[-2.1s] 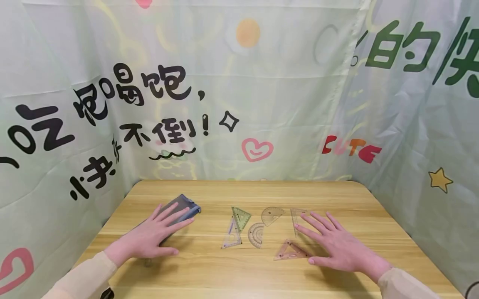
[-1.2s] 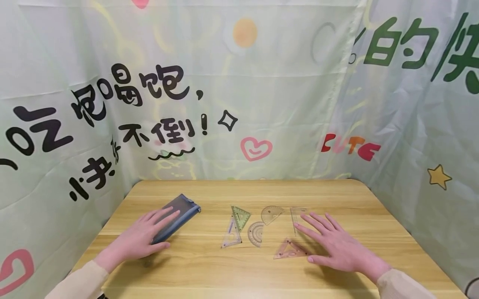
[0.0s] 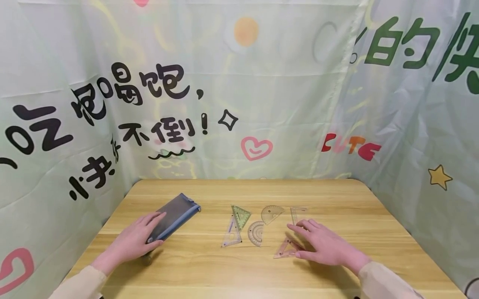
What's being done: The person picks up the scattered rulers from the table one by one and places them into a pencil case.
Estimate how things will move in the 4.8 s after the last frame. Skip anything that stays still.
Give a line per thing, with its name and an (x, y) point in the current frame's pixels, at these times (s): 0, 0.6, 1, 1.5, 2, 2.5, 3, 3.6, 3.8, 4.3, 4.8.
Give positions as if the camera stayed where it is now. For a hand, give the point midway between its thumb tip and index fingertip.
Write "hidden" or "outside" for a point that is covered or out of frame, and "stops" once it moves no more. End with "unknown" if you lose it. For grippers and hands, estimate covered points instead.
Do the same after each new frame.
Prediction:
blue mesh pencil case: (169, 220) (169, 220) (169, 220) (168, 220) (168, 220) (168, 221) (168, 224) (171, 232) (171, 234) (172, 236) (175, 235)
left hand: (167, 227) (163, 231) (161, 234) (159, 240) (158, 239) (159, 237) (161, 239) (162, 246) (162, 249) (163, 250) (165, 245)

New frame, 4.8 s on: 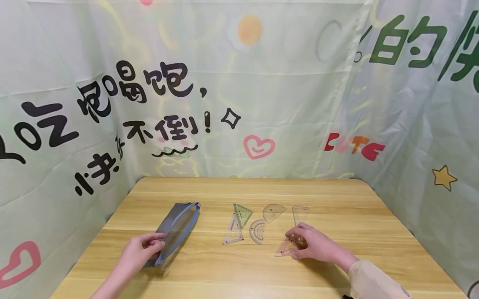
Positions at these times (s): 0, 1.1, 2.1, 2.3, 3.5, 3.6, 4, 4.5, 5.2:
blue mesh pencil case: (177, 232) (180, 231) (182, 230) (181, 229) (189, 227) (189, 227) (190, 227) (190, 227) (196, 227)
pink triangle ruler: (288, 248) (287, 248) (286, 246) (285, 246) (285, 244) (284, 244) (277, 237) (265, 225) (244, 211)
left hand: (167, 242) (175, 239) (176, 236) (175, 236) (183, 234) (182, 234) (183, 235) (185, 235) (190, 234)
right hand: (292, 248) (293, 247) (292, 245) (292, 244) (290, 239) (289, 238) (284, 229) (272, 219) (252, 205)

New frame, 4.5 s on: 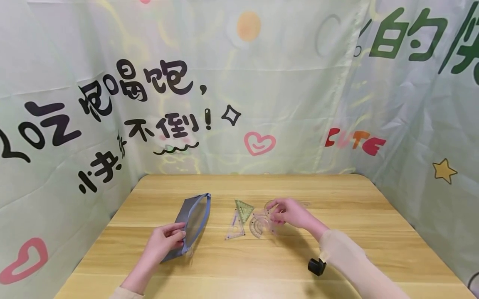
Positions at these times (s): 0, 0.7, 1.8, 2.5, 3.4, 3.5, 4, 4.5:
blue mesh pencil case: (192, 223) (198, 223) (205, 224) stops
pink triangle ruler: (266, 221) (245, 208) (220, 206) (216, 210) (215, 212) (215, 212) (214, 213) (208, 221)
left hand: (188, 231) (193, 230) (200, 229) stops
right hand: (273, 214) (254, 201) (228, 199) (225, 203) stops

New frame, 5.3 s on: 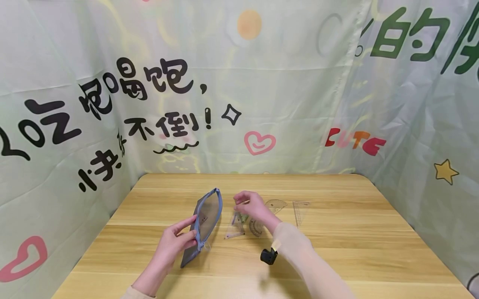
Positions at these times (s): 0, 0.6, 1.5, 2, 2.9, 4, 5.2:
right hand: (238, 205) (246, 203) (257, 202) (263, 202) (277, 198) (287, 196) (299, 201)

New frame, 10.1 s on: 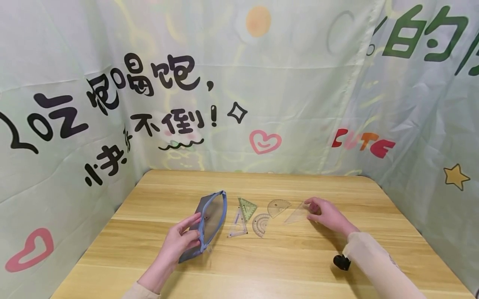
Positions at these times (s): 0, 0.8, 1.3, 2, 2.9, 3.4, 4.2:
clear triangle ruler: (299, 212) (295, 212) (295, 212) (294, 209) (285, 204) (275, 202) (261, 202)
right hand: (310, 211) (310, 212) (309, 213) (307, 207) (295, 200) (287, 199) (274, 198)

